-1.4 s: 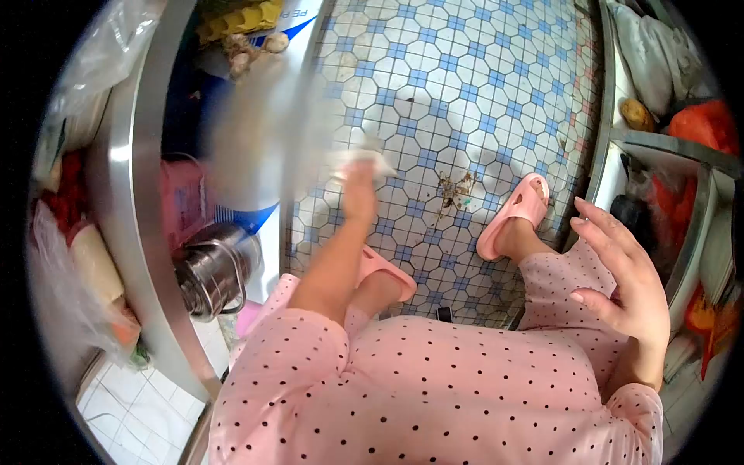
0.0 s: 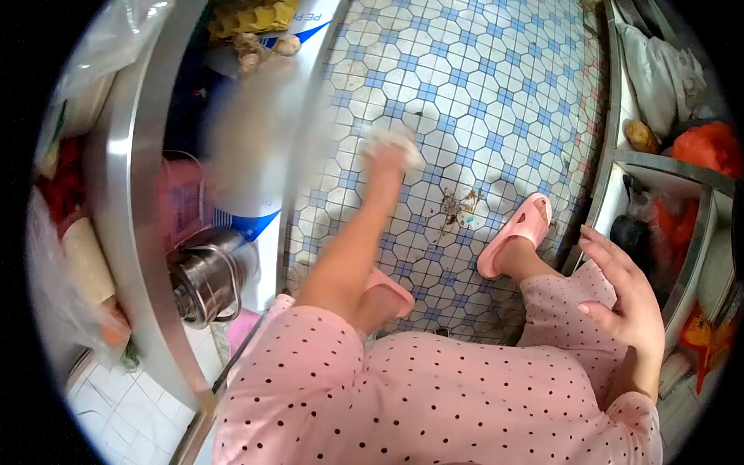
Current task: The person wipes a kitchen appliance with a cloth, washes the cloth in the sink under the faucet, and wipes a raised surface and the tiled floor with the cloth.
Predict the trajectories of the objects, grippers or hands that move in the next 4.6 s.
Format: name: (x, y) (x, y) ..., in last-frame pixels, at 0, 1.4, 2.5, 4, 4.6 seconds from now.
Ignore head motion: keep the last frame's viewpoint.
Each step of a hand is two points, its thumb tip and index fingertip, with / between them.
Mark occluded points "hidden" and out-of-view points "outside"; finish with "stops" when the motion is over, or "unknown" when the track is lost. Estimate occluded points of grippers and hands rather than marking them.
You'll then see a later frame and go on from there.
crumpled off-white cloth: (395, 146) (381, 203) (528, 367) (578, 203) (574, 217)
left hand: (394, 164)/(394, 151) (364, 212)/(364, 191) outside/(517, 377) (449, 254)/(450, 243) (448, 273)/(452, 262)
right hand: (578, 313)/(586, 246) (557, 309)/(569, 265) (494, 375)/(521, 267) (562, 219)/(577, 205) (557, 226)/(569, 213)

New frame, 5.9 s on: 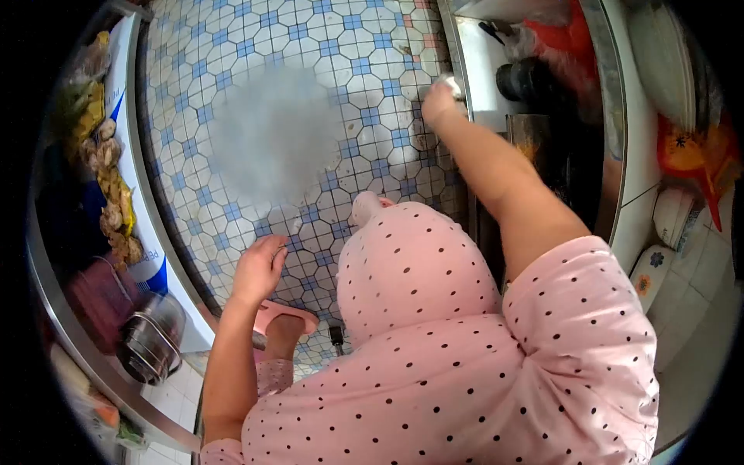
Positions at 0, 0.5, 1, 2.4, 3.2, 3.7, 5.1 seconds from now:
crumpled off-white cloth: (448, 87) (425, 157) (442, 141) (428, 163) (424, 117) (340, 117) (215, 272)
left hand: (282, 253)/(282, 241) (273, 273)/(273, 262) (281, 269)/(282, 257) (270, 252)/(272, 240) (271, 247)/(270, 233) (263, 251)/(263, 239) (218, 425)/(204, 415)
right hand: (437, 113)/(441, 108) (431, 179)/(440, 157) (435, 146)/(445, 146) (431, 172)/(419, 149) (425, 130)/(432, 115) (357, 129)/(347, 110) (246, 271)/(206, 261)

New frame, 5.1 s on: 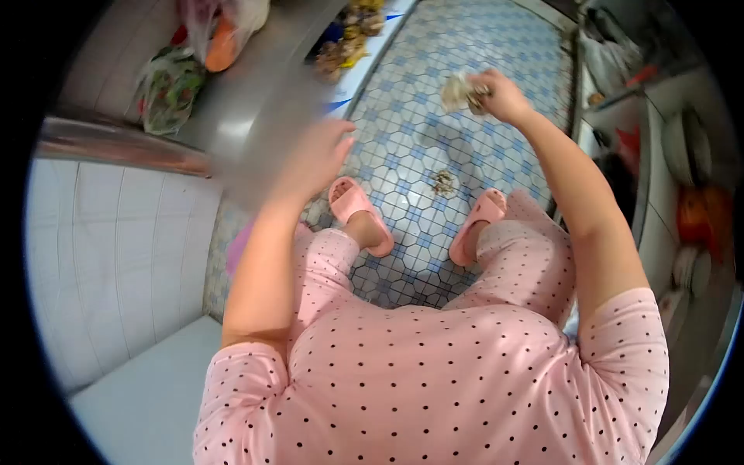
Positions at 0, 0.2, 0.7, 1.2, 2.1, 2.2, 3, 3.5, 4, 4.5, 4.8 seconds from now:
crumpled off-white cloth: (463, 93) (489, 91) (514, 200) (530, 206) (456, 161) (438, 183) (482, 164) (498, 135) (492, 110) (437, 158) (445, 163)
left hand: (348, 142)/(348, 126) (355, 157)/(358, 142) (387, 210)/(390, 199) (406, 215)/(406, 206) (396, 217)/(396, 210) (396, 218)/(396, 211) (392, 197)/(393, 189) (410, 173)/(412, 167) (408, 169)/(410, 166) (425, 144)/(429, 136) (436, 153)/(442, 143)
right hand: (482, 104)/(466, 86) (503, 100)/(497, 77) (517, 207)/(528, 198) (515, 211)/(529, 205) (464, 172)/(460, 161) (447, 189)/(441, 177) (486, 181)/(488, 164) (506, 146)/(505, 132) (503, 117)/(499, 104) (450, 170)/(439, 153) (460, 175)/(454, 150)

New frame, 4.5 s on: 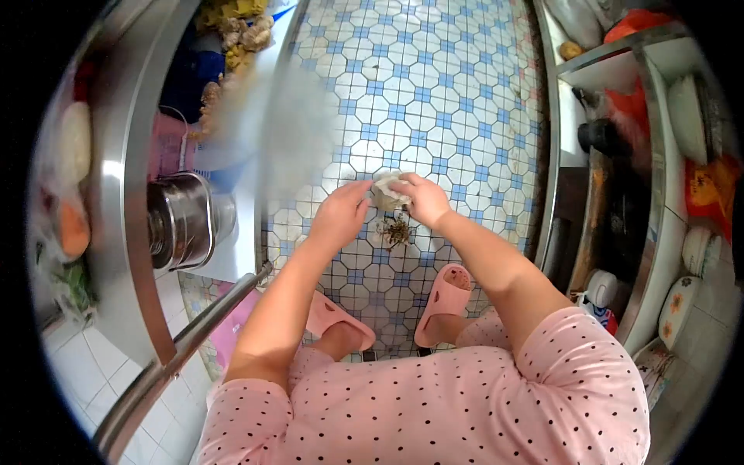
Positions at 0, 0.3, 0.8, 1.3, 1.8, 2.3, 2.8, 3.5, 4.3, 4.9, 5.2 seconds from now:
crumpled off-white cloth: (389, 192) (401, 225) (391, 345) (366, 276) (332, 224) (308, 184) (291, 154) (436, 197) (393, 245) (348, 293) (287, 375)
left hand: (366, 199)/(369, 182) (384, 223)/(389, 201) (396, 356)/(376, 293) (361, 275)/(345, 243) (313, 172)/(303, 154) (313, 105)/(308, 90) (286, 152)/(272, 143) (421, 212)/(439, 198) (368, 207)/(378, 186) (348, 292)/(364, 267) (283, 372)/(298, 349)
right hand: (410, 202)/(390, 185) (424, 227)/(409, 199) (397, 354)/(399, 365) (455, 390)/(456, 362) (509, 336)/(508, 292) (519, 285)/(521, 247) unknown

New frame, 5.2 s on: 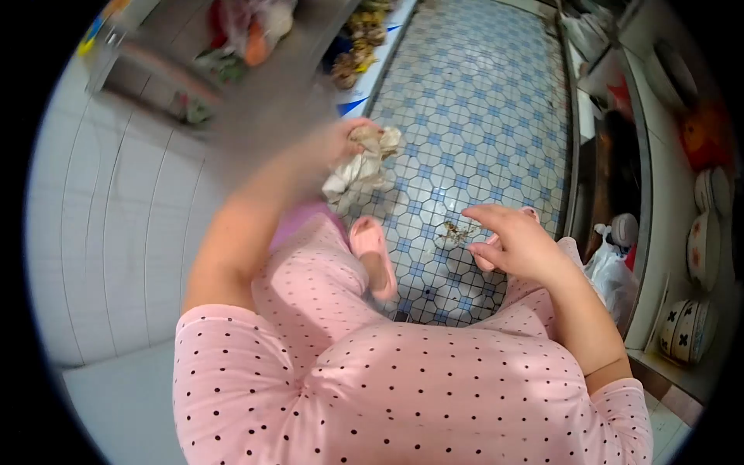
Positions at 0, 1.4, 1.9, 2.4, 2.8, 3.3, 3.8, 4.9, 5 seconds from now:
crumpled off-white cloth: (363, 163) (365, 163) (460, 213) (485, 183) (627, 375) (611, 395) (609, 283) hidden hidden
pink cloth: (302, 223) (418, 171) (495, 133) (658, 327) outside (554, 439) (558, 464) hidden hidden
left hand: (362, 155)/(384, 134) (355, 144)/(365, 133) (460, 191)/(478, 187) (498, 161)/(511, 164) (649, 364)/(647, 363) (636, 386)/(633, 381) (624, 269)/(629, 266) (254, 229)/(246, 223) (272, 227)/(265, 219)
right hand: (476, 250)/(472, 213) (422, 171)/(443, 155) (518, 167)/(537, 156) (638, 344)/(645, 340) outside (536, 441)/(545, 436) (583, 451)/(580, 453) (337, 193)/(336, 184) (352, 190)/(351, 181)

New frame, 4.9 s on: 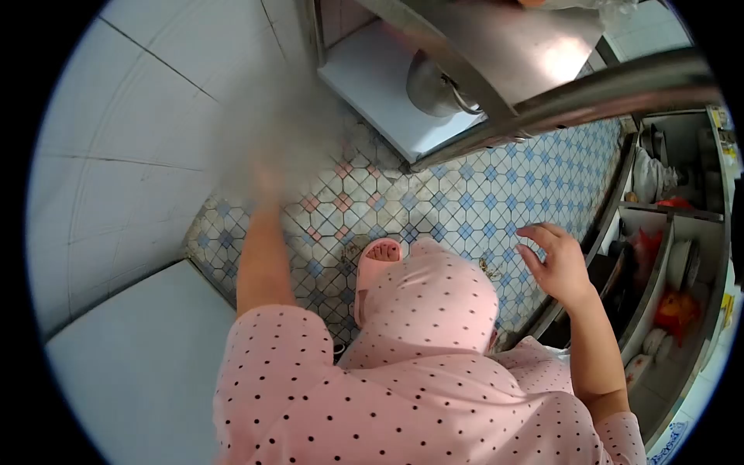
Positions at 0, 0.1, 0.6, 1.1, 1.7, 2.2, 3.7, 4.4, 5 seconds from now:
crumpled off-white cloth: hidden hidden hidden hidden hidden (371, 206) (372, 230) (394, 209) (412, 193)
left hand: (271, 156)/(262, 140) (289, 160)/(286, 145) (307, 150)/(308, 141) (306, 190)/(314, 186) (263, 198)/(260, 191) (383, 225)/(387, 216) (364, 233)/(365, 219) (379, 215)/(381, 204) (404, 202)/(411, 191)
right hand: (521, 248)/(523, 235) (528, 249)/(530, 237) (531, 245)/(531, 231) (488, 222)/(485, 207) (376, 227)/(369, 209) (364, 230)/(360, 216) (338, 243)/(337, 232) (347, 242)/(346, 231) (402, 229)/(399, 217)

